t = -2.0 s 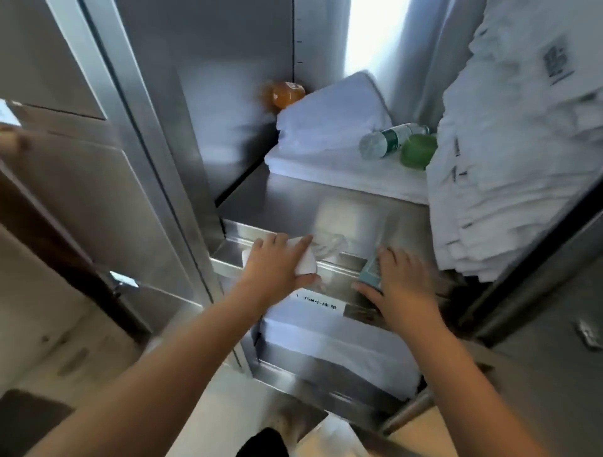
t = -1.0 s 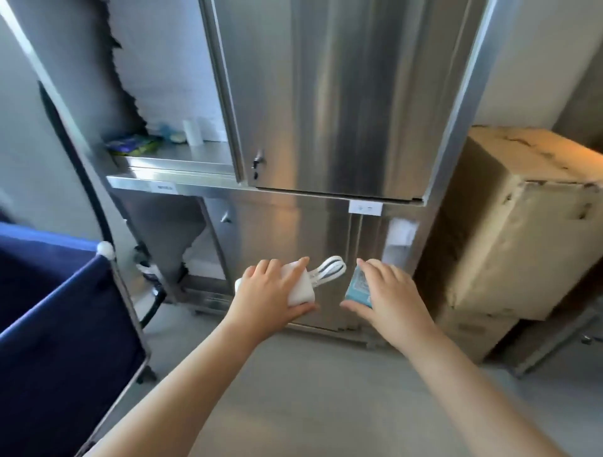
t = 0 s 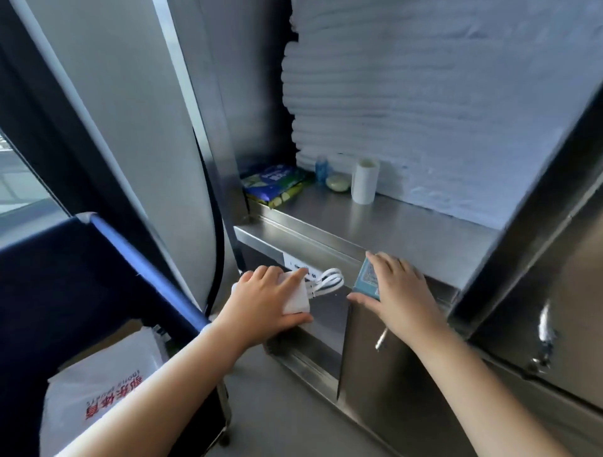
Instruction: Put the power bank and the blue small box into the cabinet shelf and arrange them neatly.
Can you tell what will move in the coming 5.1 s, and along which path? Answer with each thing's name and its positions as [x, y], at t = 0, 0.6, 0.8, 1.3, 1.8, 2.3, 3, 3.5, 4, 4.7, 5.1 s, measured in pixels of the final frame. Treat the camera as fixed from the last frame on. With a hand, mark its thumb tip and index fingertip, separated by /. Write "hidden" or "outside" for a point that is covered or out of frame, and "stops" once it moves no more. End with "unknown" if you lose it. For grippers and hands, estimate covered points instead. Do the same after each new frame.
white power bank: [277, 294] [317, 211] [323, 206] [320, 199] [318, 204] [317, 206] [317, 198] [323, 196] [323, 199] [318, 189] [317, 188]
small blue box: [373, 279] [374, 234] [384, 230] [381, 220] [389, 224] stops
left hand: [313, 313]/[304, 263] [335, 229]/[339, 203] [336, 227]/[346, 202] [321, 210]/[329, 184] [308, 221]/[310, 194] [299, 226]/[300, 199] [299, 202]/[308, 192] [315, 216]/[316, 174] [316, 207]/[323, 179] [300, 199]/[319, 195] [295, 200]/[317, 192]
right hand: [347, 296]/[369, 254] [350, 240]/[370, 215] [355, 233]/[378, 211] [351, 211]/[373, 193] [334, 221]/[335, 204] [331, 227]/[334, 205] [334, 206]/[338, 198] [333, 221]/[341, 185] [329, 214]/[339, 187] [332, 207]/[330, 198] [328, 204]/[327, 195]

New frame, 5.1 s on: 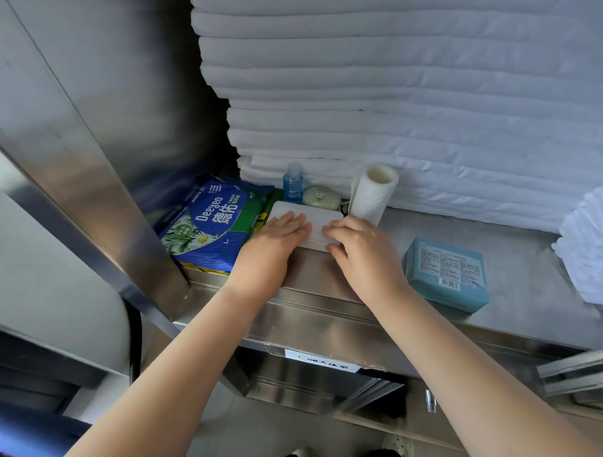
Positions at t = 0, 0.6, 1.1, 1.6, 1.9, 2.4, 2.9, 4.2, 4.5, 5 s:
small blue box: [447, 273] [443, 272] [434, 271] [431, 266] [434, 262] [443, 263] [440, 266] [414, 222] [412, 221] [408, 220]
left hand: [272, 248]/[302, 226] [396, 287]/[405, 245] [410, 297]/[402, 241] [407, 278]/[415, 238] [433, 274]/[446, 220] [438, 301]/[421, 227] [433, 298]/[417, 239] [398, 247]/[406, 209] [407, 267]/[412, 236] [420, 296]/[423, 264]
right hand: [332, 247]/[325, 231] [432, 294]/[453, 242] [434, 290]/[441, 258] [434, 289]/[444, 258] [433, 288]/[444, 236] [448, 286]/[461, 242] [448, 302]/[468, 260] [434, 246]/[434, 228] [443, 265]/[439, 231] [446, 279]/[447, 259]

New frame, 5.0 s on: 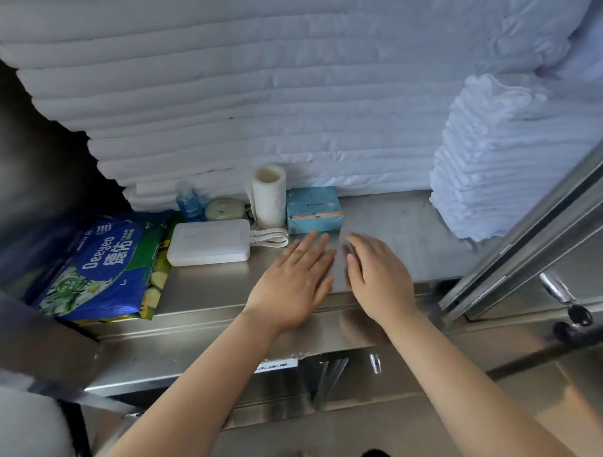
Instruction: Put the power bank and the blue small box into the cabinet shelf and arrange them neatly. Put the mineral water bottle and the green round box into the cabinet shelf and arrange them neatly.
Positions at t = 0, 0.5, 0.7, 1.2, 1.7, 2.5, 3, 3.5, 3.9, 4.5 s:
left hand: [332, 275]/[331, 245] [527, 342]/[513, 318] outside unknown
right hand: [351, 254]/[350, 235] [536, 376]/[511, 344] outside unknown

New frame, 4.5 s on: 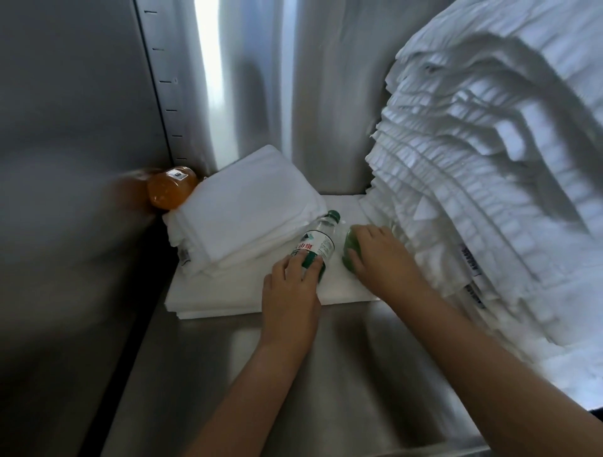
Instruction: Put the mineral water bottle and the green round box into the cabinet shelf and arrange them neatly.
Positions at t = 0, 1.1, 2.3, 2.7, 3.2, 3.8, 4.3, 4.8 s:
mineral water bottle with green cap: [315, 246] [314, 248] [320, 247] [323, 250] [336, 281] [325, 433] hidden hidden
green round box: [360, 247] [381, 290] [384, 325] [379, 327] [383, 340] outside hidden hidden
left hand: [307, 296]/[312, 261] [307, 295]/[312, 260] [329, 276]/[315, 250] [326, 290]/[318, 243] [340, 312]/[311, 268] outside/[283, 445] unknown
right hand: [349, 248]/[353, 224] [354, 315]/[390, 256] [363, 339]/[386, 297] [357, 340]/[376, 300] [361, 355]/[379, 308] outside/[408, 448] unknown

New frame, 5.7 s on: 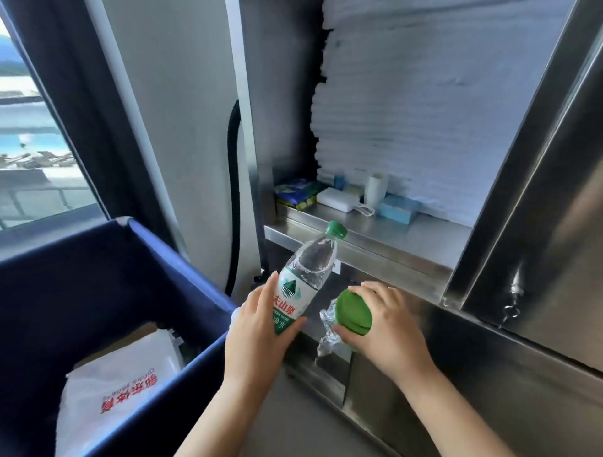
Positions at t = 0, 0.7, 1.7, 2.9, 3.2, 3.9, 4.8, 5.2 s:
mineral water bottle with green cap: [303, 277] [365, 203] [387, 181] stops
green round box: [355, 312] [397, 232] [414, 229] stops
left hand: [306, 320]/[276, 271] [361, 234]/[347, 198] [386, 207]/[372, 180] [399, 257]/[414, 223] [397, 246]/[414, 226] [412, 238]/[412, 224] [416, 228]/[427, 218] [412, 222]/[428, 214]
right hand: [333, 325]/[348, 289] [378, 236]/[396, 221] [395, 232]/[419, 220] [414, 257]/[421, 224] [419, 255]/[423, 228] [415, 229]/[408, 226] [418, 227]/[414, 225] [421, 232]/[418, 228]

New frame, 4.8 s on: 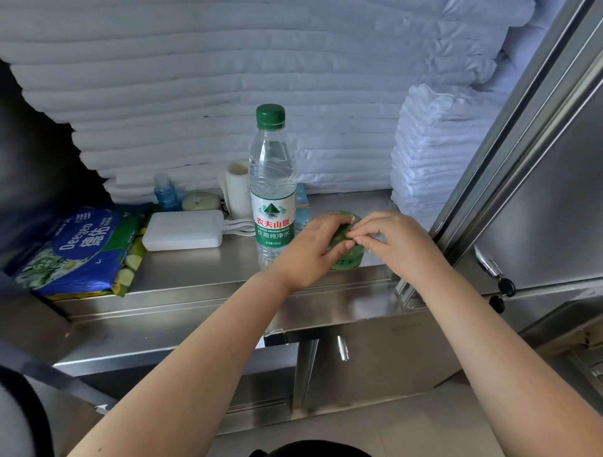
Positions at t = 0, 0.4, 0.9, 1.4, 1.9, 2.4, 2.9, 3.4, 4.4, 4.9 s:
mineral water bottle with green cap: [273, 188] [273, 188] [273, 188] [273, 188] [273, 188] [273, 188] [273, 188] [277, 183] [269, 172] [283, 173]
green round box: [345, 241] [345, 241] [348, 218] [333, 198] stops
left hand: [351, 240]/[350, 217] [335, 230]/[348, 209] [336, 235]/[336, 204] [336, 272]/[329, 239] [337, 274]/[330, 239] [339, 273]/[330, 239] [312, 273]/[320, 257] [280, 252]/[258, 228] [276, 272]/[264, 236] [278, 259]/[264, 224]
right hand: [353, 238]/[344, 236] [361, 243]/[353, 239] [355, 224]/[350, 220] [342, 206]/[340, 198] [339, 213]/[334, 190] [340, 207]/[329, 192] [351, 197]/[346, 171] [275, 233]/[288, 207] [268, 235]/[280, 209] [271, 225]/[299, 209]

